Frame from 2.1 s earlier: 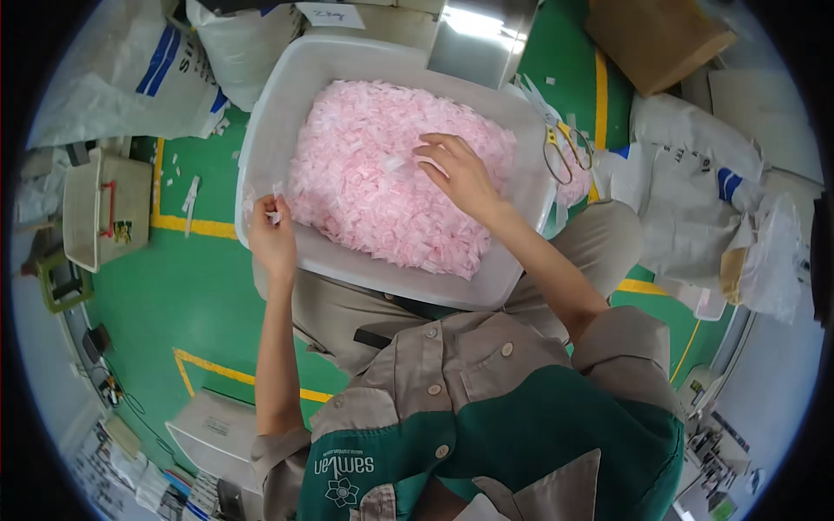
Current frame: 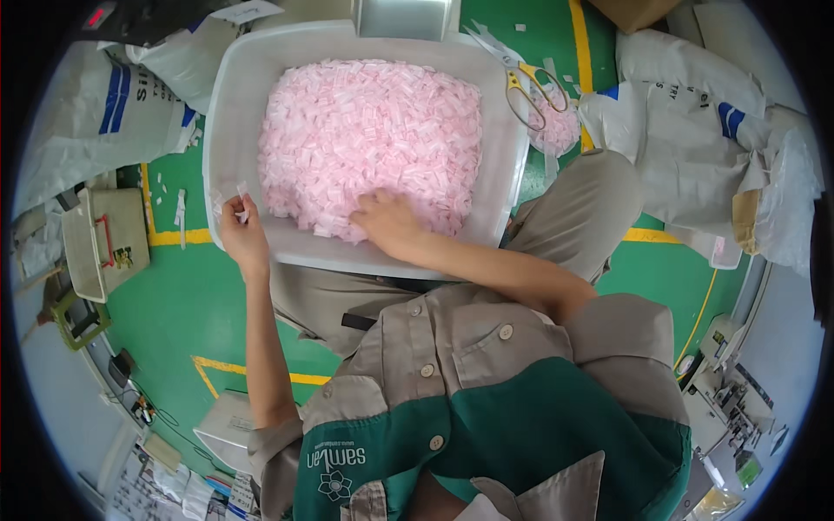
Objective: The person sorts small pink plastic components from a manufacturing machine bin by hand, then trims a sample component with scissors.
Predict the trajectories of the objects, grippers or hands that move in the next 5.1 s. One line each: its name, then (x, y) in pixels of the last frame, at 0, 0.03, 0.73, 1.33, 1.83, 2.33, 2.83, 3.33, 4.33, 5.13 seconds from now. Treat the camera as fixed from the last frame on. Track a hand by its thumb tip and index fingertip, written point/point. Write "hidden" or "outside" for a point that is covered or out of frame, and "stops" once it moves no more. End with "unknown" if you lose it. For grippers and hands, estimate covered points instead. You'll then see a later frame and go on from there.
handful of pink sachets: hidden hidden hidden hidden hidden hidden (421, 182) (424, 171) (399, 197) (415, 170)
right hand: (367, 238)/(354, 215) (374, 237)/(362, 217) (408, 178)/(412, 164) (491, 80)/(497, 56) (344, 127)/(344, 89) (380, 234)/(359, 227) (432, 153)/(408, 163) (439, 137)/(422, 146) (413, 155)/(373, 176) (408, 161)/(393, 162)

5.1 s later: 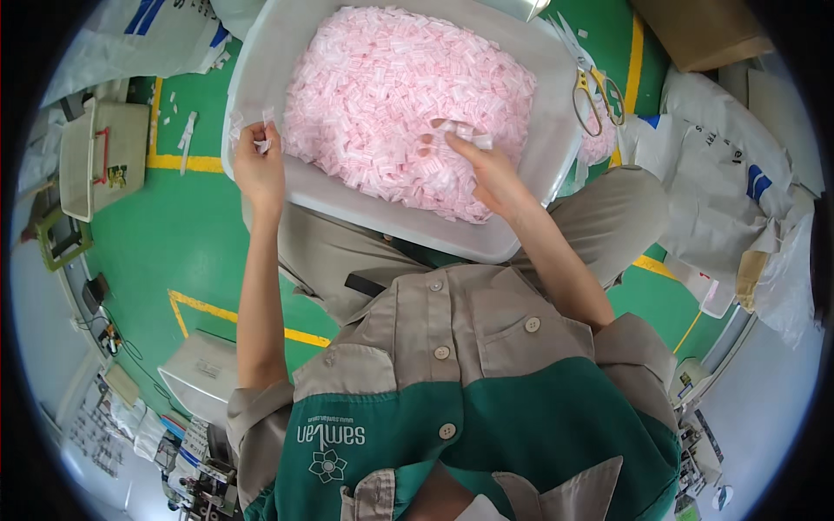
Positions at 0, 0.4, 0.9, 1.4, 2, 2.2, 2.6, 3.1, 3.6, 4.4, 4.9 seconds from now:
yellow-handled scissors: (589, 76) (589, 76) (589, 76) (589, 76) (579, 77) (584, 84) (661, 160) (646, 175) (589, 262) hidden hidden
strip of small sachets: (265, 134) (261, 137) (260, 136) (259, 140) (257, 138) (261, 137) (302, 157) (307, 163) (355, 244) (218, 460) (195, 482)
left hand: (271, 127)/(267, 132) (270, 128)/(266, 132) (269, 127)/(264, 133) (268, 131)/(262, 136) (266, 129)/(260, 135) (269, 129)/(262, 133) (311, 149)/(304, 147) (316, 156)/(310, 153) (372, 247)/(366, 239) (225, 469)/(227, 460) (227, 517)/(227, 470)
right hand: (455, 130)/(436, 128) (413, 178)/(442, 142) (411, 120)/(436, 79) (430, 159)/(424, 143) (573, 100)/(593, 90) (580, 108)/(597, 99) (653, 185)/(670, 176) (647, 206)/(661, 189) (605, 295)/(615, 266) unknown

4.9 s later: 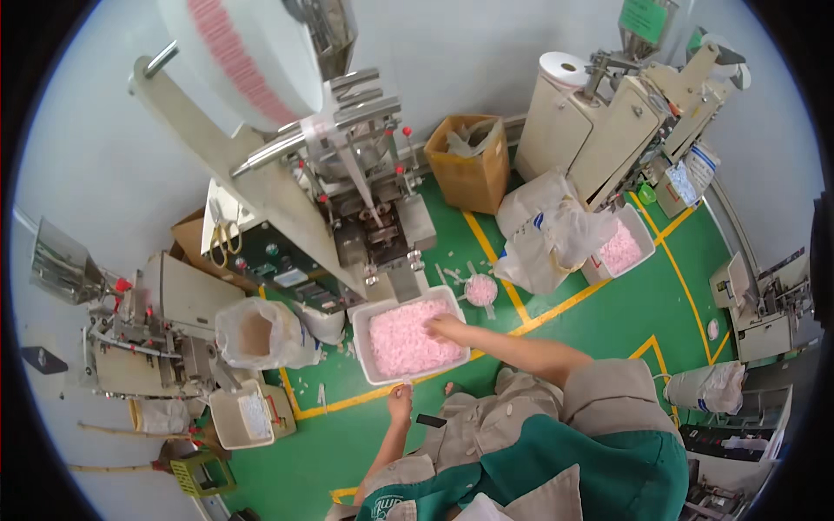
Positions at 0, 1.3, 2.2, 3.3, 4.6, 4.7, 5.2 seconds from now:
grey-handled scissors: hidden hidden (681, 98) (681, 98) (695, 166) (701, 179) (744, 209)
strip of small sachets: (401, 388) (653, 312) (708, 243) (641, 123) (685, 187) (692, 199) (723, 211)
left hand: (408, 386)/(407, 387) (648, 310)/(646, 309) (710, 244)/(705, 244) (640, 105)/(638, 112) (688, 187)/(684, 187) (695, 198)/(691, 196) (724, 210)/(721, 211)
right hand: (424, 324)/(424, 330) (660, 317)/(654, 312) (714, 247)/(711, 248) (697, 192)/(694, 193) (685, 189)/(680, 185) (688, 199)/(682, 197) (733, 218)/(730, 223)

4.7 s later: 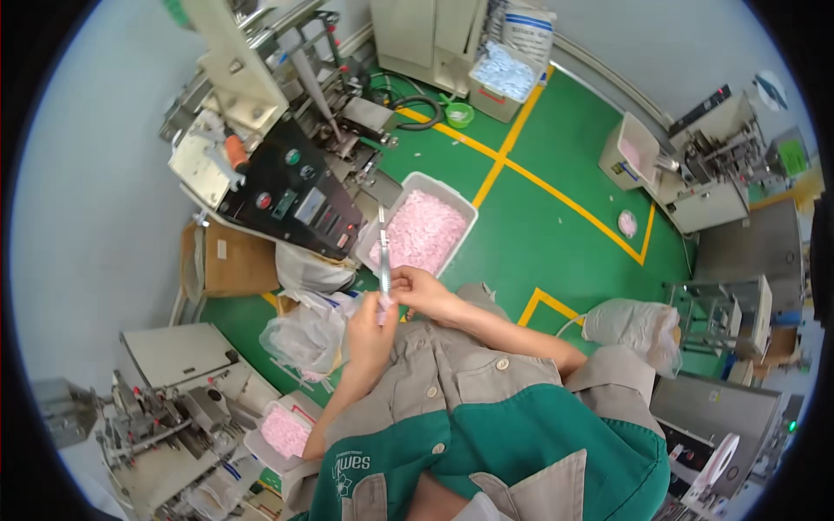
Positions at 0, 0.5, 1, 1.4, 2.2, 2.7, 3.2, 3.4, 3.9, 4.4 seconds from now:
grey-handled scissors: (384, 260) (562, 232) (642, 228) (637, 217) (597, 254) (513, 265) (286, 166) (247, 146) (371, 147) (406, 139)
strip of small sachets: (382, 310) (502, 248) (583, 252) (590, 249) (550, 220) (442, 285) (228, 203) (197, 198) (308, 224) (410, 204)
left hand: (391, 300)/(382, 298) (499, 254)/(501, 245) (576, 252)/(576, 254) (586, 247)/(585, 248) (544, 227)/(543, 227) (444, 250)/(445, 246) (222, 164)/(229, 164) (188, 141)/(192, 147) (291, 151)/(306, 157) (368, 141)/(431, 160)
right hand: (387, 295)/(384, 280) (532, 259)/(534, 258) (604, 248)/(611, 243) (608, 239)/(614, 237) (583, 285)/(575, 282) (513, 286)/(519, 284) (296, 190)/(324, 200) (246, 162)/(282, 170) (368, 161)/(386, 182) (411, 172)/(412, 169)

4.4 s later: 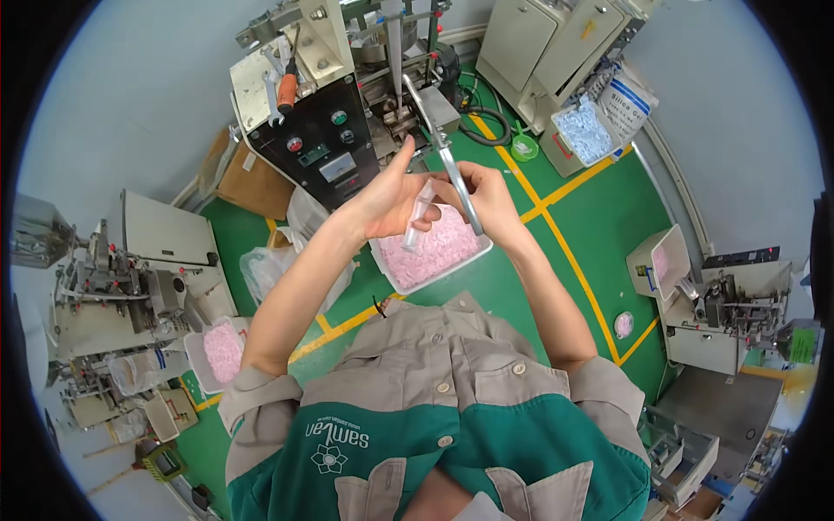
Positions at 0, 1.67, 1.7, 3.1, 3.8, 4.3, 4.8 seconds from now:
grey-handled scissors: (446, 154) (486, 194) (488, 192) (486, 216) (477, 249) (479, 251) (504, 197)
strip of small sachets: (420, 215) (462, 218) (464, 218) (452, 216) (442, 192) (444, 198) (471, 226)
left hand: (410, 139)/(460, 185) (454, 218)/(457, 209) (458, 223)/(461, 213) (449, 222)/(452, 215) (432, 199)/(437, 191) (435, 207)/(437, 203) (457, 236)/(459, 233)
right hand: (434, 187)/(439, 183) (470, 223)/(471, 234) (471, 219)/(471, 227) (474, 241)/(480, 252) (489, 264)/(464, 270) (480, 266)/(480, 284) (483, 222)/(484, 226)

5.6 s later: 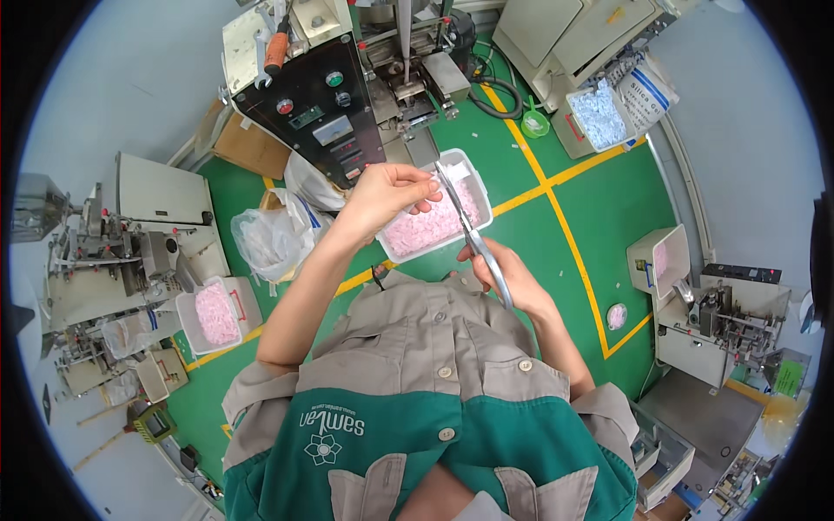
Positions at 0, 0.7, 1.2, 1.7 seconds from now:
grey-handled scissors: (472, 236) (426, 152) (281, 13) hidden
strip of small sachets: (446, 176) (335, 255) (202, 37) hidden
left hand: (433, 184)/(436, 187) (333, 232)/(340, 235) (187, 38)/(196, 30) (232, 81)/(203, 75)
right hand: (468, 258)/(466, 262) (418, 173)/(422, 170) (275, 23)/(314, 16) (321, 86)/(333, 77)

